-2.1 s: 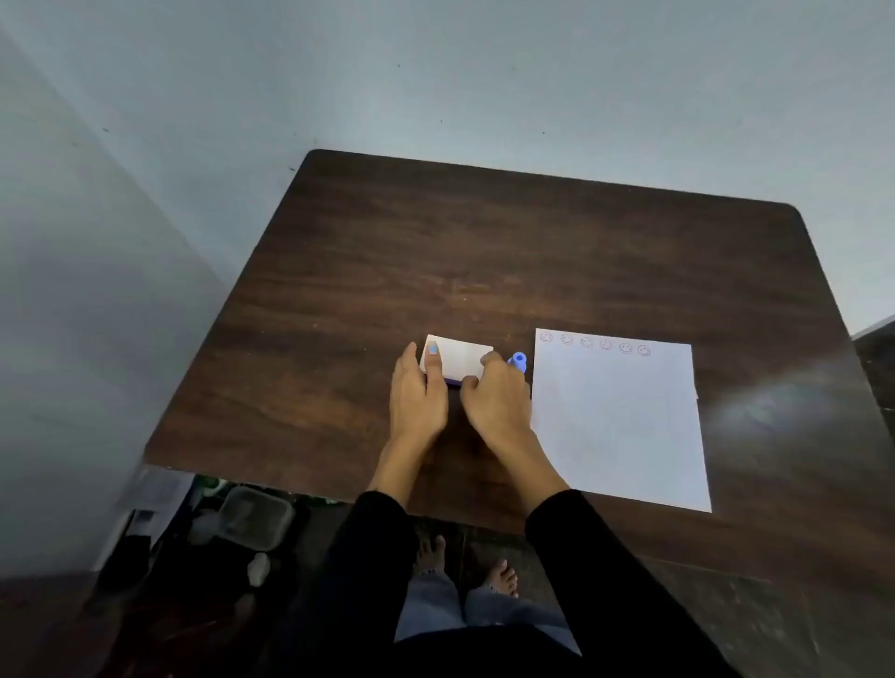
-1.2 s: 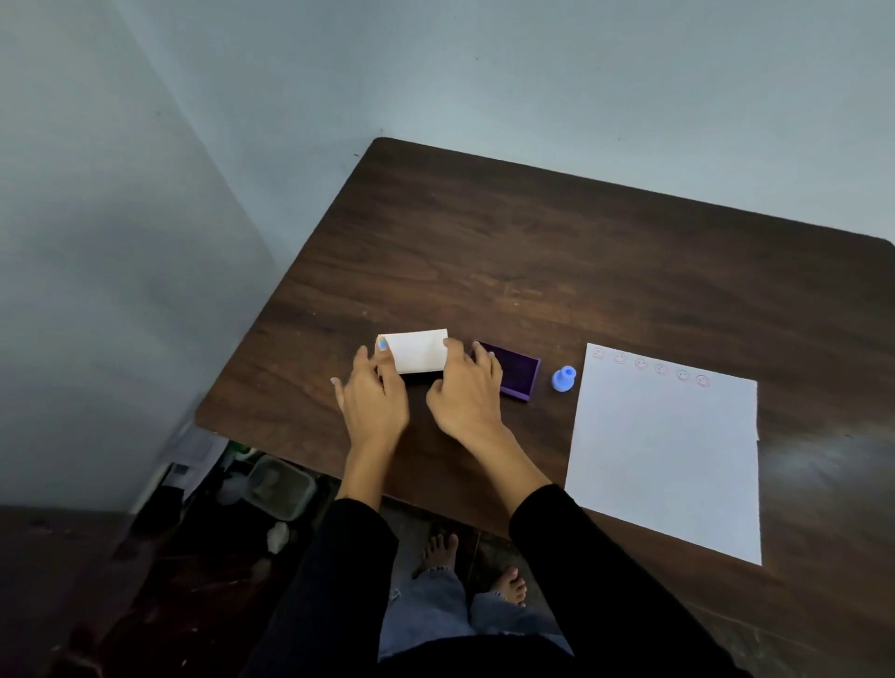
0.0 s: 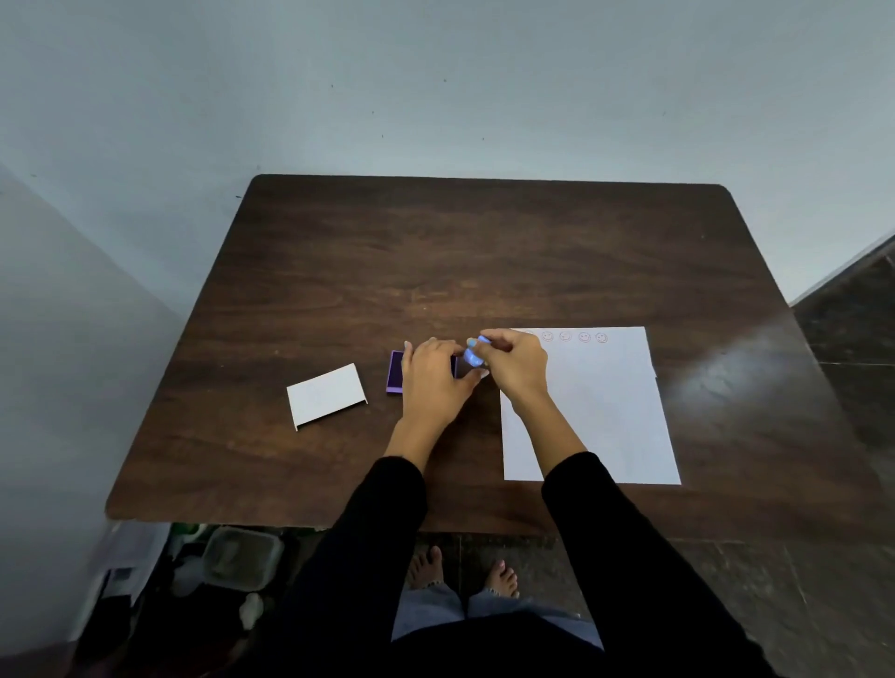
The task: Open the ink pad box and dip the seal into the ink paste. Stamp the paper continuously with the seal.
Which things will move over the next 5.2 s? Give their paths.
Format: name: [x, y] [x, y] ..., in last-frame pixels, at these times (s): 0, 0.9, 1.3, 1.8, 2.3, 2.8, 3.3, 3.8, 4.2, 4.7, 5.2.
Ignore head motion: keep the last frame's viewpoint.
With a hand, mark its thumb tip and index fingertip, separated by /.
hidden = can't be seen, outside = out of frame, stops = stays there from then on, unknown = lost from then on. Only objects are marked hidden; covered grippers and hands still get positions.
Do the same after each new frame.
small blue stamp seal: [478, 350] [499, 338] [511, 312] [488, 315] [462, 345] [433, 366] [433, 367] [433, 365] [490, 323] [615, 335] [642, 333]
round blue stamp cap: [473, 358] [481, 381] [486, 398] stops
left hand: [480, 363]/[469, 351] [487, 384]/[474, 374] [493, 402]/[439, 343] [449, 391]/[389, 353] [448, 391]/[384, 351] [441, 393]/[388, 350] [440, 393]/[389, 350] [437, 392]/[387, 348] [437, 391]/[386, 343] [492, 411]/[488, 390] [519, 335]/[518, 299]
right hand: [472, 339]/[481, 334] [500, 337]/[499, 322] [512, 311]/[504, 306] [490, 315]/[482, 314] [452, 341]/[468, 330] [421, 370]/[432, 360] [424, 370]/[435, 361] [421, 368]/[435, 359] [490, 314]/[496, 320] [624, 331]/[605, 334] [648, 327]/[637, 335]

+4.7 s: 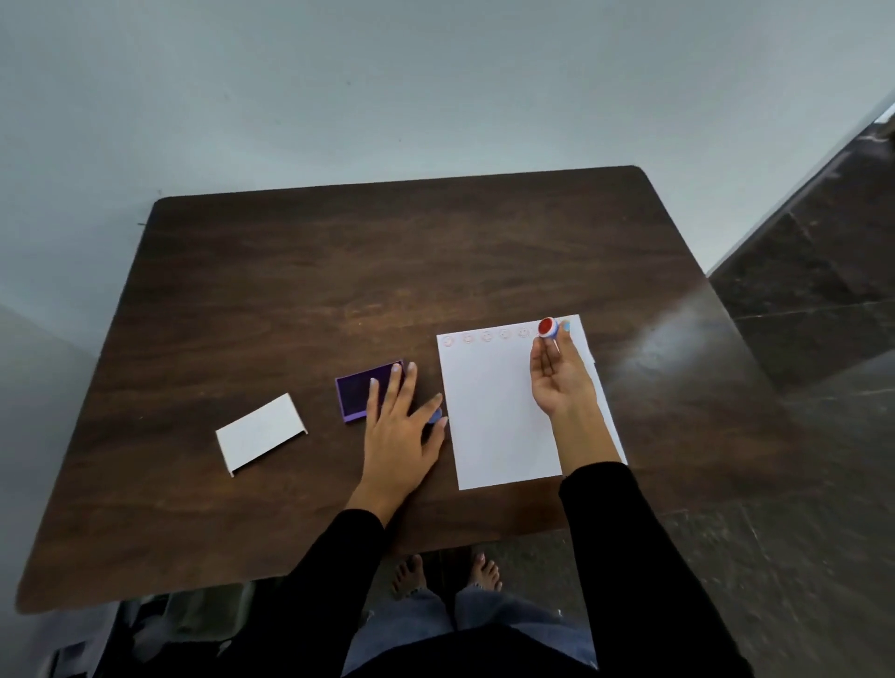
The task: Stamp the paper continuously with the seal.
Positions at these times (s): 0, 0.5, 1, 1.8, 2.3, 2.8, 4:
small blue stamp seal: [550, 328] [576, 322] [577, 318] [566, 324] [560, 326] [561, 326] [587, 312]
left hand: [439, 421]/[434, 400] [458, 340]/[453, 303] [480, 362]/[455, 306] [439, 333]/[423, 300] [440, 345]/[391, 298] [441, 349]/[392, 299] [440, 362]/[394, 300]
right hand: [556, 325]/[541, 328] [580, 317]/[572, 325] [584, 306]/[585, 313] [556, 326]/[571, 314] [550, 326]/[562, 319] [550, 323]/[562, 320] [571, 306]/[584, 308]

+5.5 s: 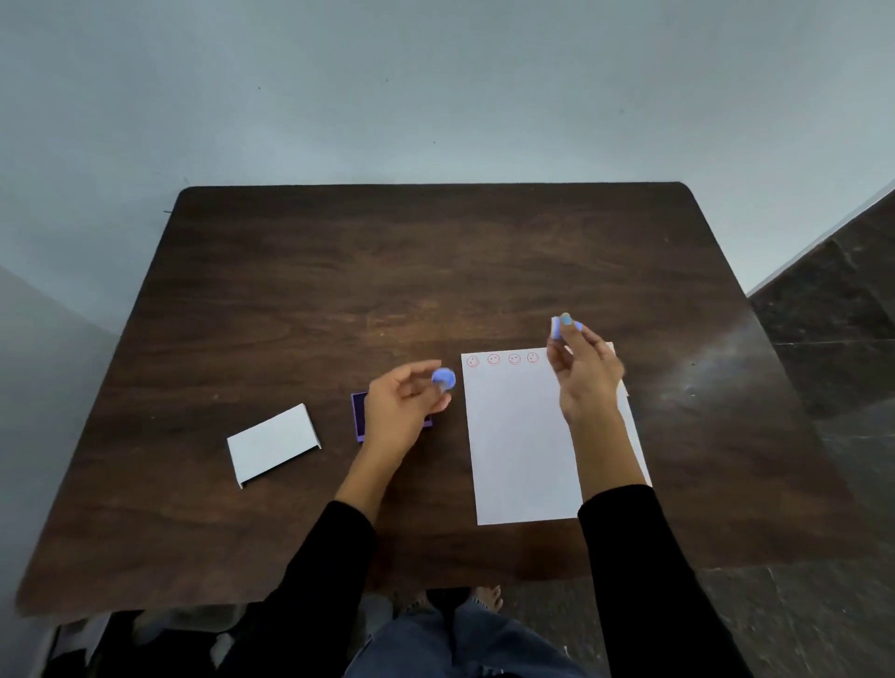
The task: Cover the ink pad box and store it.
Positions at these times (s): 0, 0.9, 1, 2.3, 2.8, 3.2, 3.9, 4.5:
white ink pad lid: [274, 443] [274, 443] [274, 443] [274, 443] [274, 443] [273, 438] [365, 396] [389, 403]
small blue stamp seal: [564, 328] [413, 347] [415, 348] [446, 387] [451, 396] stops
round blue stamp cap: [443, 379] [401, 357] [403, 357] [440, 398] [447, 407] [447, 407] [447, 407] hidden
left hand: [445, 384]/[442, 364] [394, 356]/[401, 353] [396, 358]/[404, 353] [382, 371]/[367, 354] [308, 371]/[316, 367] [234, 431]/[209, 430] [329, 430]/[304, 406] [360, 429]/[328, 406]
right hand: [560, 319]/[565, 322] [403, 353]/[408, 330] [404, 353]/[412, 330] [442, 393]/[442, 374] [440, 404]/[446, 372] [313, 421]/[314, 392] [378, 416]/[394, 378] [411, 419]/[421, 389]

